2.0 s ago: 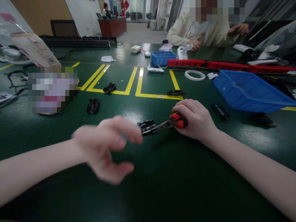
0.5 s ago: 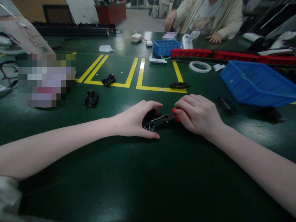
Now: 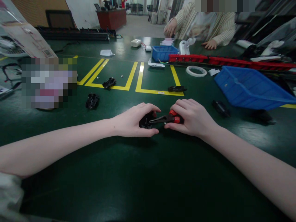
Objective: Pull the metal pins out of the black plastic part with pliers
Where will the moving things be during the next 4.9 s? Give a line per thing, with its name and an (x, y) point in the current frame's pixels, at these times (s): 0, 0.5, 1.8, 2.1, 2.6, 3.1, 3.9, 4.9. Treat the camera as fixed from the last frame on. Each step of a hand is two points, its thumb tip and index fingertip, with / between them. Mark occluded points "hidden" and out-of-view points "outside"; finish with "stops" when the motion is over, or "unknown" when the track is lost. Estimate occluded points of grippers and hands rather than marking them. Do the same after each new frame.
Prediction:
red and black needle-nose pliers: (171, 118) (170, 119) (197, 107) (195, 110) (192, 119) (187, 122) (175, 118) (197, 139)
black plastic part with metal pins: (146, 121) (145, 121) hidden (146, 116) (146, 116) (146, 116) (145, 123) (155, 154)
small metal pin: hidden hidden hidden hidden (181, 125) (171, 129) hidden hidden
left hand: (157, 131)/(160, 114) (157, 134)/(158, 117) (172, 138)/(168, 133) (171, 133)/(168, 130) (173, 125)/(176, 126) (171, 129)/(174, 122) (154, 136)/(148, 112) (169, 171)/(179, 132)
right hand: (164, 122)/(171, 114) (173, 117)/(170, 115) (187, 107)/(188, 103) (186, 110)/(186, 105) (183, 116)/(185, 111) (179, 118)/(182, 116) (172, 119)/(176, 118) (186, 130)/(192, 132)

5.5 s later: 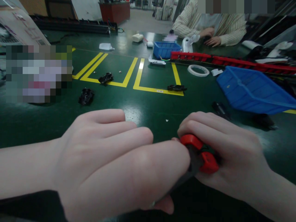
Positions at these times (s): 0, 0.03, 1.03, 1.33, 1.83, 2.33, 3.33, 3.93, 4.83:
red and black needle-nose pliers: (197, 157) (197, 157) (192, 153) (190, 154) (179, 151) (175, 142) (178, 124) (176, 124) (177, 117)
black plastic part with metal pins: hidden hidden hidden (144, 153) (140, 149) (138, 152) (140, 123) (141, 123) (137, 123)
left hand: (173, 206)/(150, 158) (172, 205)/(149, 158) (162, 189)/(153, 158) (156, 165)/(144, 157) (159, 156)/(145, 153) (149, 159)/(161, 141) (143, 128)/(146, 127) (141, 125)/(143, 128) (139, 129)/(142, 126)
right hand: (183, 145)/(184, 146) (183, 144)/(184, 145) (179, 142)/(182, 143) (181, 140)/(182, 144) (175, 147)/(175, 149) (166, 142)/(165, 137) (174, 124)/(176, 121) (174, 125)/(175, 122) (167, 121)/(174, 110)

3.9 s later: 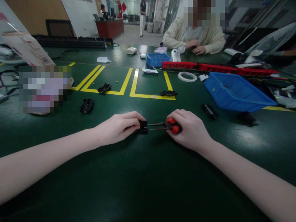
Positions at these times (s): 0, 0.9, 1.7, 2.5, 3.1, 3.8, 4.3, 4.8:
red and black needle-nose pliers: (170, 126) (170, 120) (175, 121) (169, 129) (169, 127) (170, 127) stops
left hand: (138, 128)/(140, 131) (137, 132)/(140, 130) (138, 132)/(142, 121) (137, 131)/(142, 122) (134, 115)/(139, 104) unknown
right hand: (168, 127)/(169, 124) (162, 124)/(167, 114) (176, 128)/(181, 114) (173, 137)/(174, 120) (173, 136)/(172, 120) (173, 133)/(174, 119) (174, 133)/(175, 120) (175, 135)/(176, 121)

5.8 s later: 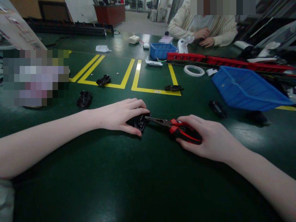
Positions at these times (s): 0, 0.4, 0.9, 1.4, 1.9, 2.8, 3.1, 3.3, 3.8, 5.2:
right hand: (179, 139)/(176, 122) (178, 138)/(170, 114) (176, 139)/(171, 117) (178, 140)/(172, 117) (178, 141)/(173, 118) (179, 141)/(174, 119) (176, 141)/(171, 118) (179, 142)/(174, 119) (180, 144)/(174, 120) (180, 142)/(179, 122)

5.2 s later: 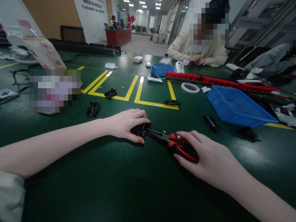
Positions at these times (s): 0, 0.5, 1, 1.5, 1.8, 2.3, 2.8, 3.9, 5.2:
red and black needle-nose pliers: (173, 141) (178, 140) (176, 137) (173, 135) (174, 135) (174, 137) stops
right hand: (177, 153)/(176, 134) (182, 149)/(178, 134) (173, 144)/(175, 128) (172, 143)/(174, 128) (170, 142)/(173, 130) (173, 144)/(175, 130) (170, 144)/(172, 129) (171, 143)/(166, 131) (174, 142)/(167, 130)

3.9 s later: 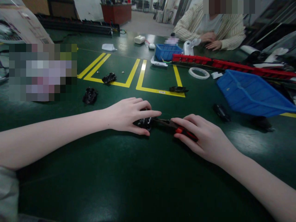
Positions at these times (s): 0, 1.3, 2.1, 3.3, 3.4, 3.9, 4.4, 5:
red and black needle-nose pliers: (178, 128) (180, 127) (184, 133) (180, 134) (180, 134) (179, 134) (179, 134) (176, 130)
black plastic part with metal pins: (144, 122) (144, 123) (144, 129) (143, 129) (143, 130) (143, 130) (142, 131) (138, 128)
left hand: (149, 133)/(159, 113) (147, 133)/(160, 112) (149, 147)/(159, 115) (148, 146)/(158, 119) (148, 146)/(157, 120) (147, 145)/(157, 121) (145, 140)/(156, 126) (139, 137)/(152, 125)
right hand: (177, 133)/(171, 120) (180, 132)/(173, 119) (184, 137)/(172, 126) (179, 139)/(172, 125) (180, 139)/(172, 125) (179, 140)/(172, 126) (179, 139)/(172, 126) (174, 137)/(174, 120)

